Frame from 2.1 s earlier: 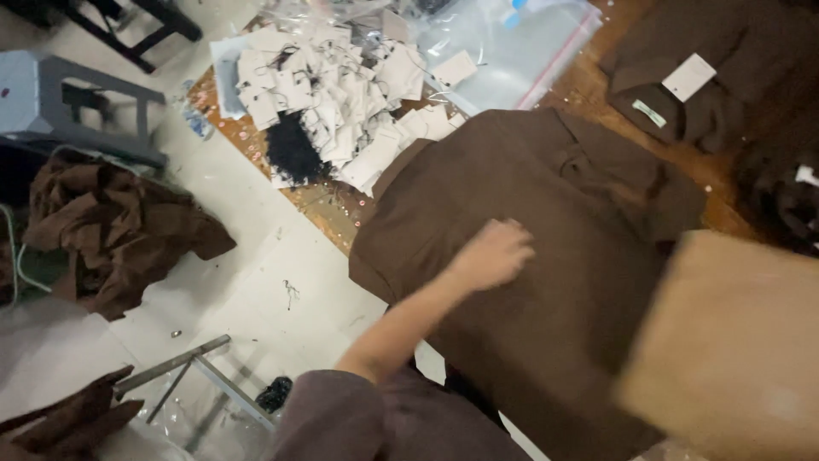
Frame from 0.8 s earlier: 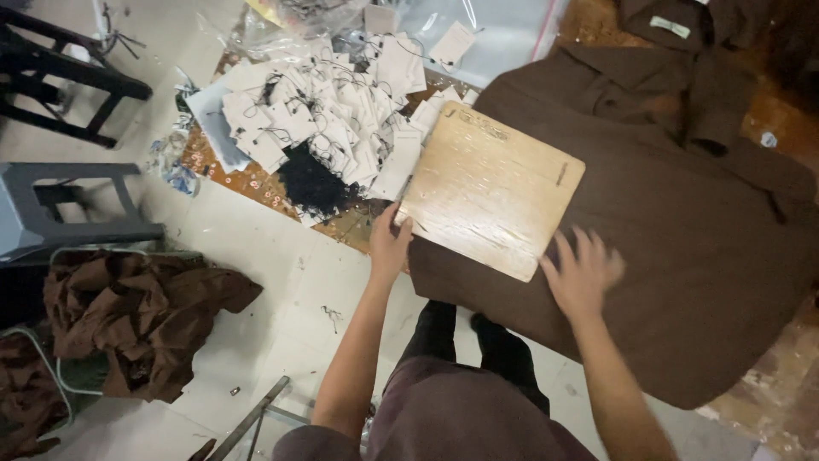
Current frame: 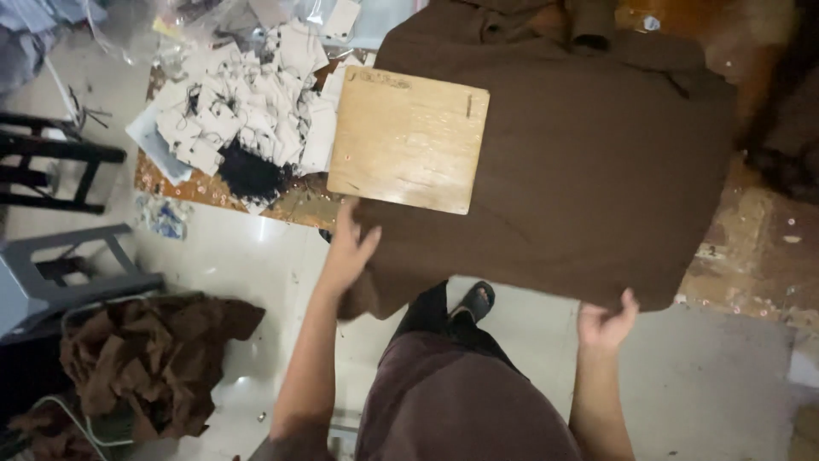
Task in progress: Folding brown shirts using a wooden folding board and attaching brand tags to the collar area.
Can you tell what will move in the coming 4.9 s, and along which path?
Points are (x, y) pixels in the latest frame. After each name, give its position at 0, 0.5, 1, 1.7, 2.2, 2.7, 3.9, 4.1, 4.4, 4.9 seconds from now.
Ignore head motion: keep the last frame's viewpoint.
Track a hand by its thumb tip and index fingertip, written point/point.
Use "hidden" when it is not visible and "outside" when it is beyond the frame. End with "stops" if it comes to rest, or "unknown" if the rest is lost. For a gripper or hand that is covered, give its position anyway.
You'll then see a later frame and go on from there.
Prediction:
brown shirt: (544, 166) (548, 121) (519, 96) (551, 98) (567, 88) (552, 80) (527, 131) (510, 127) (506, 133) (528, 139)
left hand: (380, 229)/(355, 200) (327, 163)/(317, 153) (370, 215)/(344, 201) (441, 181)/(407, 163) (420, 161)/(415, 138) (436, 7)/outside (398, 126)/(399, 128) (449, 149)/(459, 168) (415, 153)/(401, 137) (489, 169)/(483, 147)
right hand: (631, 287)/(628, 276) (650, 233)/(675, 225) (409, 239)/(401, 210) (492, 240)/(476, 179) (649, 144)/(637, 135) (646, 29)/outside (564, 271)/(590, 283) (546, 133)/(562, 135) (440, 87)/(444, 57) (538, 104)/(535, 72)

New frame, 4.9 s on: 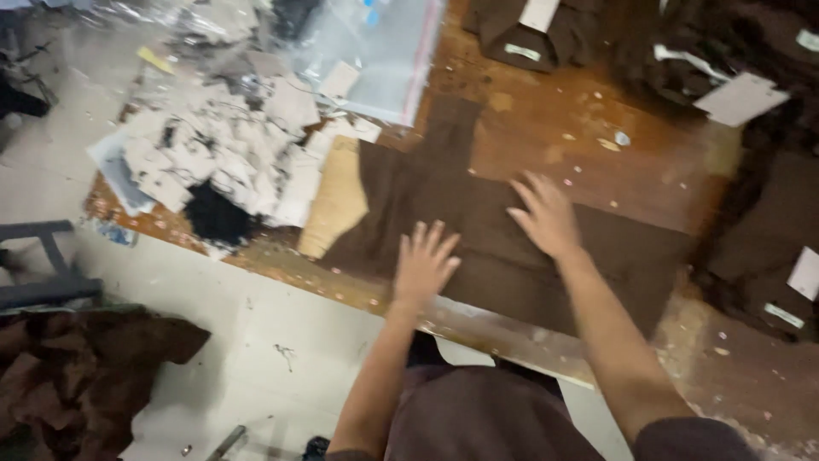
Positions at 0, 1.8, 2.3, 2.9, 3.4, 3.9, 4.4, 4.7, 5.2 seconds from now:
wooden folding board: (335, 199) (335, 199) (335, 199) (335, 199) (423, 228) (495, 251) (549, 268) (630, 264) (616, 239)
brown shirt: (499, 237) (464, 246) (453, 239) (394, 214) (390, 208) (437, 244) (473, 249) (507, 243) (414, 216)
left hand: (458, 261)/(456, 236) (547, 311)/(530, 316) (580, 346)/(546, 313) (323, 255)/(320, 261) (341, 292)/(339, 300) (431, 330)/(416, 322) (453, 309)/(435, 300) (432, 276)/(412, 268) (325, 196)/(322, 189)
right hand: (512, 209)/(513, 180) (622, 244)/(607, 237) (581, 271)/(572, 267) (326, 169)/(313, 157) (415, 175)/(413, 130) (506, 255)/(503, 238) (556, 288)/(558, 287) (676, 302)/(672, 284) (680, 264)/(688, 274)

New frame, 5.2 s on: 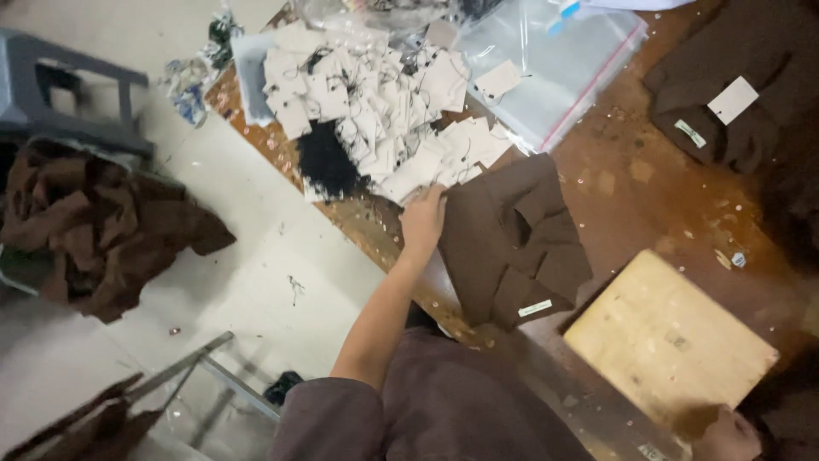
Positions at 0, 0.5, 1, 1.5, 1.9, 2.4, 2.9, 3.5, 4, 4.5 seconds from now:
wooden folding board: (669, 346) (663, 319) stops
white brand tag with string: hidden hidden (466, 121) (439, 135) (505, 275) (547, 362) (587, 372) (559, 353) (538, 363) (538, 367)
left hand: (444, 199)/(444, 192) (464, 145)/(463, 113) (462, 132)/(454, 117) (440, 131)/(430, 134) (494, 292)/(501, 289) (559, 396)/(564, 402) (539, 347)/(538, 336) (523, 330)/(539, 319) (517, 297)/(519, 295) (524, 311)/(523, 289)
right hand: (726, 403)/(727, 414) (488, 168)/(495, 162) (504, 146)/(501, 140) (523, 191)/(535, 175) (518, 284)/(534, 279) (579, 373)/(601, 360) (604, 346)/(603, 340) (525, 320)/(536, 316) (534, 355)/(537, 346) (546, 355)/(546, 353)

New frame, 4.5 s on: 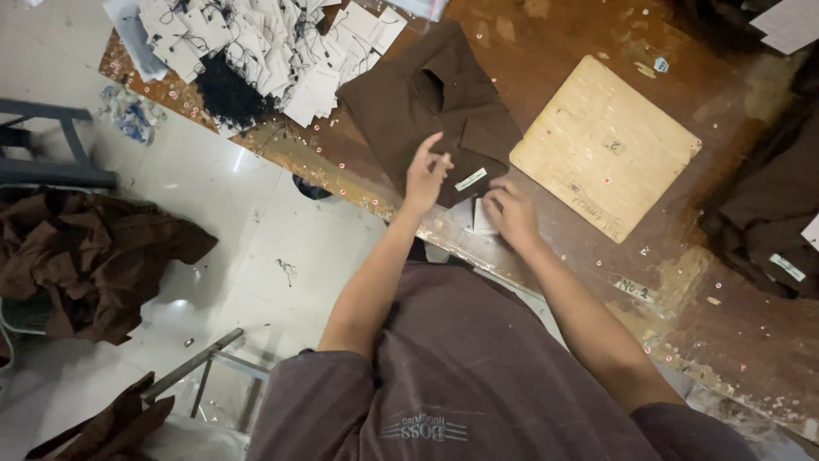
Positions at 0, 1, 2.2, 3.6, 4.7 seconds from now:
brown shirt: (430, 115) (433, 112) (430, 131) outside outside
white brand tag with string: (485, 216) (468, 216) outside stops
left hand: (445, 155)/(440, 137) (468, 167)/(465, 148) (420, 150)/(386, 151) (608, 238)/(609, 211) outside
right hand: (486, 199)/(485, 197) (470, 173)/(468, 171) (467, 84)/(482, 83) (614, 229)/(612, 203) outside

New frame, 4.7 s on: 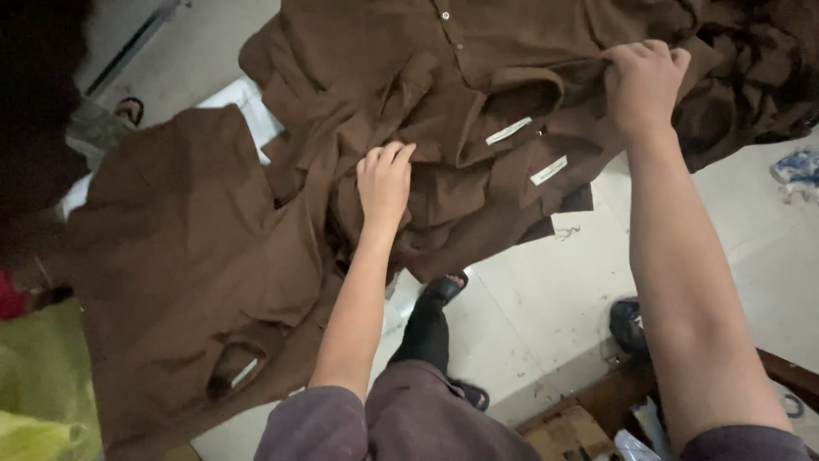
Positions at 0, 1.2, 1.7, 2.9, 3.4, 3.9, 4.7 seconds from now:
brown shirt: (493, 70) outside outside outside outside outside outside
left hand: (405, 163)/(410, 149) outside outside outside outside outside outside

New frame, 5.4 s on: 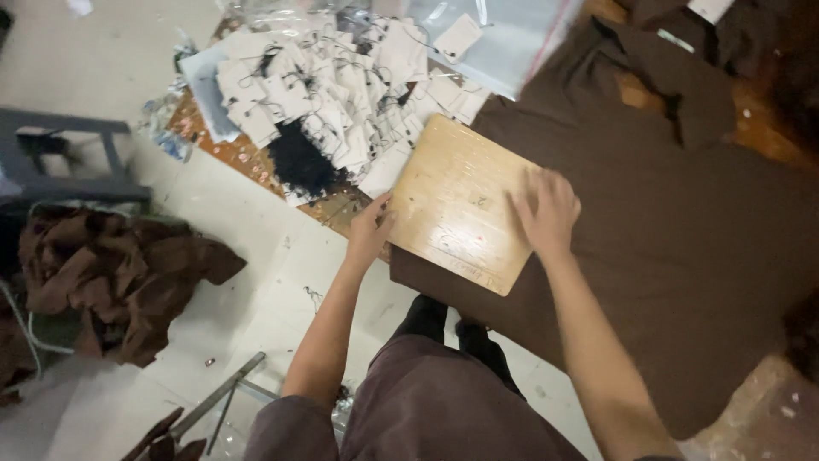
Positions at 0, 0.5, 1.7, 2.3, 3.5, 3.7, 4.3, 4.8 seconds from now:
wooden folding board: (463, 205) (421, 178) stops
brown shirt: (621, 237) (621, 268) (647, 268) (687, 263) (647, 258) (621, 273) (616, 270) (625, 303)
left hand: (395, 213)/(389, 195) (414, 299)/(412, 271) (464, 297)/(437, 272) (590, 310)/(586, 289) (536, 169)/(519, 153) (497, 216)/(487, 201) (480, 219)/(471, 210) (539, 234)/(530, 235)
right hand: (521, 199)/(536, 174) (619, 423)/(603, 414) (693, 409)/(707, 421) (774, 216)/(793, 212) (755, 323)/(765, 313) (700, 373)/(712, 367) (675, 190)/(683, 191) (675, 220)/(681, 207)

